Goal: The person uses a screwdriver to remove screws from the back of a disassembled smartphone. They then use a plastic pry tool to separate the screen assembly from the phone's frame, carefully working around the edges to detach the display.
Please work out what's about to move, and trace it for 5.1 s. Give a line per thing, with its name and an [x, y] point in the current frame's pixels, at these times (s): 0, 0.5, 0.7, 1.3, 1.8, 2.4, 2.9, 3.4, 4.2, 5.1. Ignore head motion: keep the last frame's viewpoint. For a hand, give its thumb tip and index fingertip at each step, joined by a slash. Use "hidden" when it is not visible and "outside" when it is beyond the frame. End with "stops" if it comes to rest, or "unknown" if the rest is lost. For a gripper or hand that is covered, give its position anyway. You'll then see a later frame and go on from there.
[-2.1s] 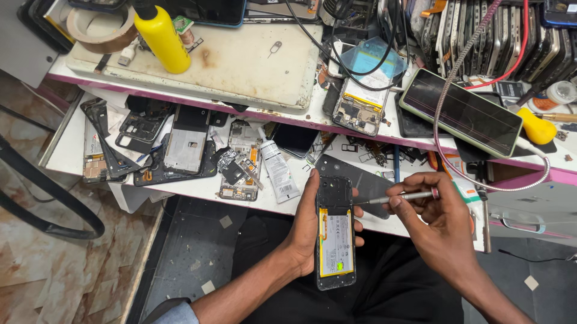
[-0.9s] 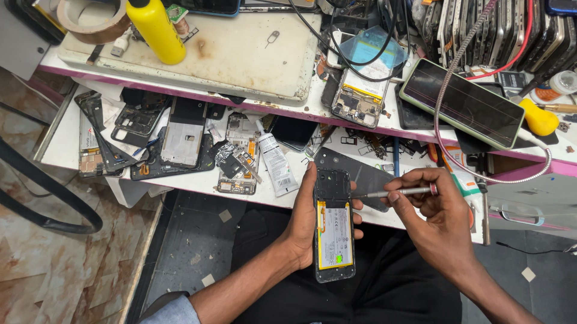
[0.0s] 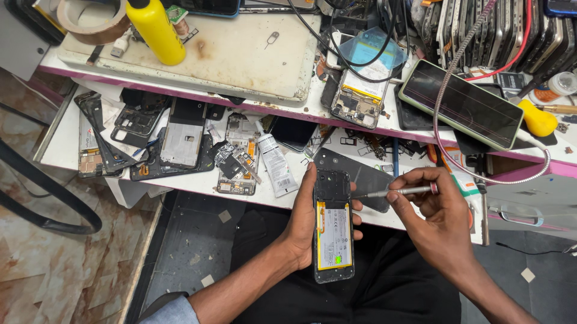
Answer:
opened black smartphone with yellow-edged battery: [334, 226] [332, 224] [333, 224] [327, 216] [327, 226] [337, 232] [338, 233] [339, 238] [339, 243] [356, 256]
silver precision screwdriver with pink cap: [398, 192] [404, 189] [397, 191] [401, 187] [404, 188] [407, 190] [408, 191] [407, 193] [406, 197] [436, 215]
left hand: [307, 165]/[357, 186] [303, 164]/[353, 184] [305, 163]/[355, 184] [301, 159]/[349, 178] [302, 169]/[338, 189] [318, 171]/[366, 196] [319, 172]/[366, 197] [325, 177]/[367, 207] [324, 180]/[367, 209] [333, 193]/[386, 198]
right hand: [393, 197]/[408, 178] [398, 193]/[413, 175] [395, 196]/[407, 179] [400, 191]/[414, 176] [401, 191]/[414, 179] [404, 192]/[420, 182] [404, 192]/[418, 182] [406, 190]/[421, 190] [398, 199]/[410, 200] [442, 217]/[471, 224]

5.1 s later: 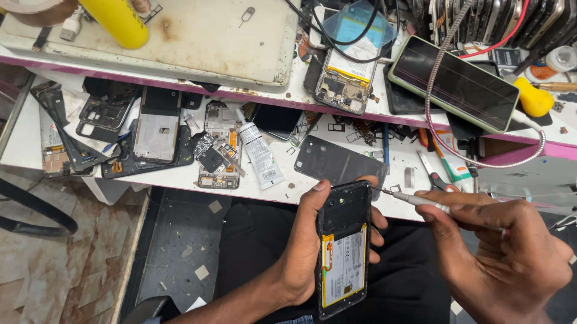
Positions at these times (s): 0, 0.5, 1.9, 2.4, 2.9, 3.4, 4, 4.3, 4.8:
opened black smartphone with yellow-edged battery: [344, 249] [338, 242] [330, 218] [333, 219] [337, 227] [336, 227] stops
silver precision screwdriver with pink cap: [428, 203] [423, 199] [492, 36] [494, 139] [415, 184] [411, 180] [400, 175] [397, 169] [396, 168]
left hand: [318, 184]/[376, 185] [315, 175]/[371, 182] [306, 169]/[353, 177] [310, 166]/[355, 175] [312, 163]/[366, 173] [308, 163]/[365, 174] [311, 163]/[362, 177] stops
right hand: [435, 206]/[466, 213] [408, 216]/[435, 202] [494, 33]/[482, 29] [550, 87]/[548, 87] [405, 186]/[440, 176] [400, 181]/[435, 174] [393, 180]/[414, 174] [389, 175]/[411, 162] [385, 172]/[406, 156]

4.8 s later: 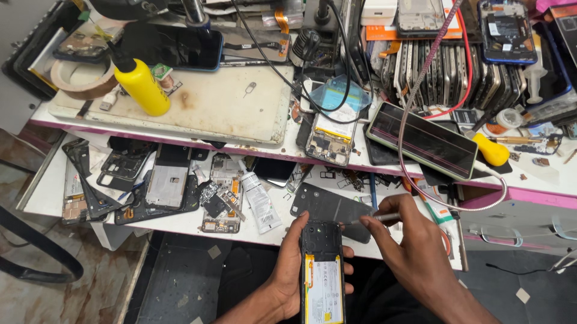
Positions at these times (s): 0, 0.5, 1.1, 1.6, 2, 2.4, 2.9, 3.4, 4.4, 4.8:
opened black smartphone with yellow-edged battery: [322, 275] [321, 268] [322, 268] [322, 269] [326, 271] [328, 278] [315, 271] [314, 267] [313, 262] [314, 261]
silver precision screwdriver with pink cap: [375, 219] [380, 219] [382, 220] [383, 220] hidden hidden hidden [380, 228] [470, 152] [498, 103]
left hand: [301, 213]/[345, 229] [302, 212]/[345, 225] [302, 213]/[345, 227] [300, 211]/[342, 230] [308, 214]/[351, 236] [314, 221]/[355, 250] [294, 214]/[325, 234] [295, 212]/[325, 231] stops
right hand: [366, 222]/[383, 208] [376, 222]/[390, 214] [373, 229]/[380, 212] [378, 221]/[389, 209] [356, 235]/[350, 220] [352, 245]/[355, 233] [354, 218]/[355, 214] [387, 200]/[387, 208] [484, 100]/[471, 116] [523, 95]/[514, 99]

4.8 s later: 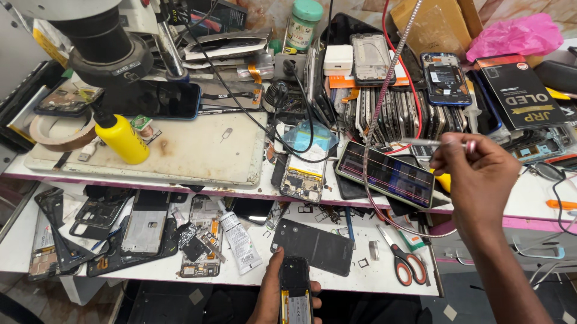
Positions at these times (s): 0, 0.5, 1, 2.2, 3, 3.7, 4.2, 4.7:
opened black smartphone with yellow-edged battery: [296, 300] [297, 301] [296, 302] [297, 302] [297, 302] [303, 304] [317, 320] outside
silver precision screwdriver with pink cap: [431, 143] [457, 151] [393, 160] [388, 155] [412, 143] [394, 232] [358, 269] [358, 288]
left hand: [278, 248]/[308, 270] [279, 249]/[308, 272] [278, 249]/[307, 271] [279, 250]/[308, 274] [279, 250]/[310, 274] [284, 250]/[318, 271] [293, 258]/[341, 277] [298, 264]/[349, 298]
right hand: [447, 137]/[442, 140] [483, 131]/[456, 142] [397, 167]/[402, 160] [399, 164]/[397, 150] [428, 146]/[426, 138] [391, 246]/[407, 200] [363, 274]/[385, 267] [344, 289]/[363, 283]

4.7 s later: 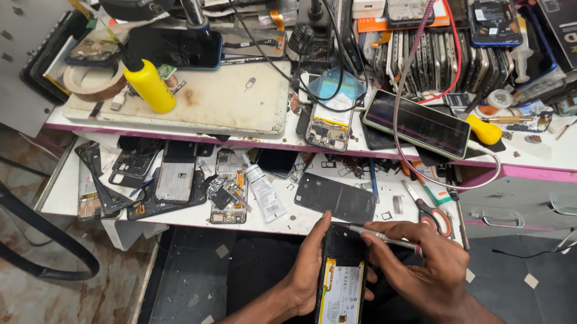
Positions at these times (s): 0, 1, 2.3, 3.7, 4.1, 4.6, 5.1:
opened black smartphone with yellow-edged battery: [343, 279] [340, 279] [342, 282] [335, 269] [334, 267] [334, 274] [335, 276]
silver precision screwdriver with pink cap: [383, 237] [375, 238] [385, 232] [373, 228] [375, 222] [370, 219] [368, 215]
left hand: [321, 214]/[371, 248] [319, 214]/[369, 246] [320, 221]/[364, 248] [318, 222]/[353, 239] [316, 217]/[354, 237] [317, 217]/[355, 245] [319, 214]/[358, 247]
right hand: [369, 237]/[389, 232] [367, 240]/[388, 236] [368, 229]/[380, 229] [366, 230]/[372, 226] [363, 227]/[374, 220] [361, 225]/[368, 218] [364, 223]/[372, 208]

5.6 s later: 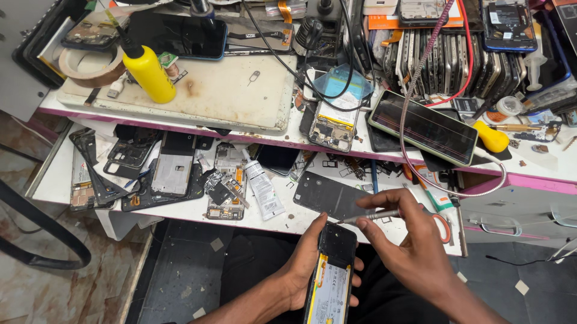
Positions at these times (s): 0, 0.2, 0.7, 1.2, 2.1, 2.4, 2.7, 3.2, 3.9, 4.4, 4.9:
opened black smartphone with yellow-edged battery: [332, 275] [331, 275] [329, 274] [326, 260] [323, 252] [330, 280] [337, 291] [345, 286] [342, 281] [337, 279] [334, 276]
silver precision screwdriver with pink cap: [370, 217] [370, 217] [374, 218] [380, 209] [386, 206] [391, 221] [390, 243] [381, 262] [377, 262] [370, 251] [370, 253]
left hand: [320, 212]/[358, 249] [320, 213]/[360, 247] [314, 210]/[355, 242] [302, 197]/[341, 203] [301, 192]/[345, 207] [302, 218]/[344, 239] [313, 224]/[369, 255] [322, 216]/[373, 246] [316, 217]/[364, 251] [310, 210]/[356, 239] [309, 210]/[355, 236]
right hand: [364, 223]/[372, 207] [366, 223]/[372, 209] [366, 222]/[376, 207] [369, 212]/[377, 199] [377, 207]/[391, 195] [381, 216]/[400, 207] [381, 238]/[398, 229] [373, 257]/[390, 246] [361, 256]/[382, 249] [365, 257]/[375, 254] [365, 261]/[365, 258]

